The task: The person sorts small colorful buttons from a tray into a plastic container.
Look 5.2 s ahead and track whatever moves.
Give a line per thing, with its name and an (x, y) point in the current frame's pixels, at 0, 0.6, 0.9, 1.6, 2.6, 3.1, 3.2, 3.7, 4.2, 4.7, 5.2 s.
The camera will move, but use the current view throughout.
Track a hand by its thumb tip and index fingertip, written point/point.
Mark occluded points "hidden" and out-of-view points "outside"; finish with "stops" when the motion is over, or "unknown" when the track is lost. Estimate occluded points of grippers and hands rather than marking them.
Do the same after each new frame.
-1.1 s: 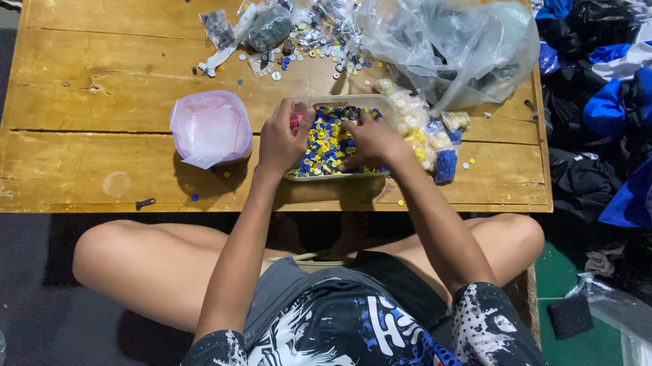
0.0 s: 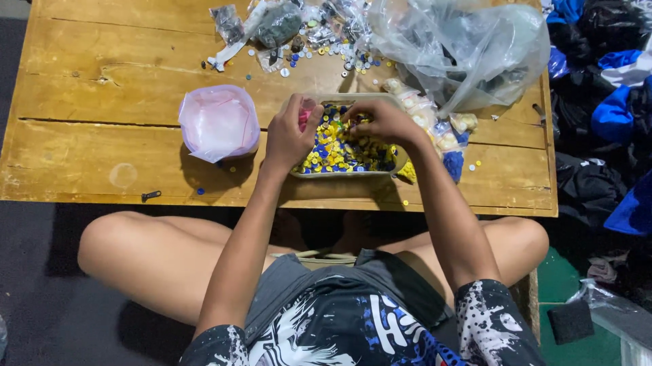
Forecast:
left hand: (323, 106)/(312, 107) (323, 106)/(313, 108) (325, 108)/(314, 109) (319, 103)/(312, 103) (324, 108)/(313, 110) (324, 107)/(314, 109) (324, 107)/(314, 108) (325, 110)/(314, 109) (324, 108)/(314, 110) (324, 108)/(313, 111) (310, 105)/(307, 108)
right hand: (353, 132)/(346, 120) (354, 128)/(347, 116) (354, 121)/(351, 113) (346, 144)/(343, 140) (354, 133)/(345, 121) (357, 172)/(364, 140) (353, 172)/(364, 139) (342, 151)/(340, 128) (360, 125)/(356, 113) (358, 124)/(355, 119) (346, 159)/(348, 150)

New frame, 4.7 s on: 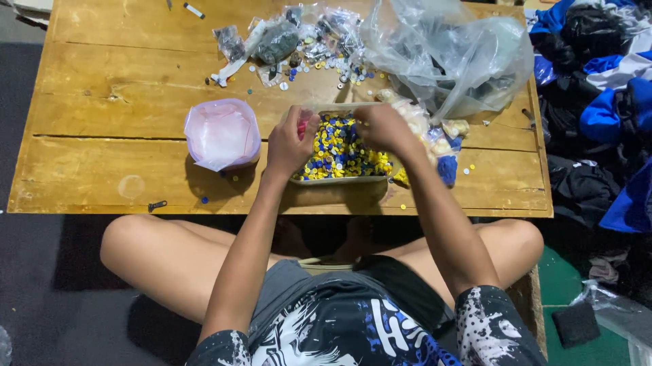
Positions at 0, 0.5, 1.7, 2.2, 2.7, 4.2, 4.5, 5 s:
small clear bag of pink-red buttons: (304, 125) (293, 122) (269, 119) (277, 120) (281, 121) stops
left hand: (320, 116)/(310, 119) (308, 113)/(305, 117) (256, 118)/(269, 107) (266, 113)/(279, 109) (271, 113)/(283, 111) (278, 111)/(292, 113) stops
right hand: (354, 132)/(352, 127) (344, 165)/(346, 157) (327, 170)/(324, 168) (311, 164)/(299, 167) (323, 143)/(318, 138) (315, 152)/(320, 146) (316, 164)/(312, 158) (326, 145)/(313, 145)

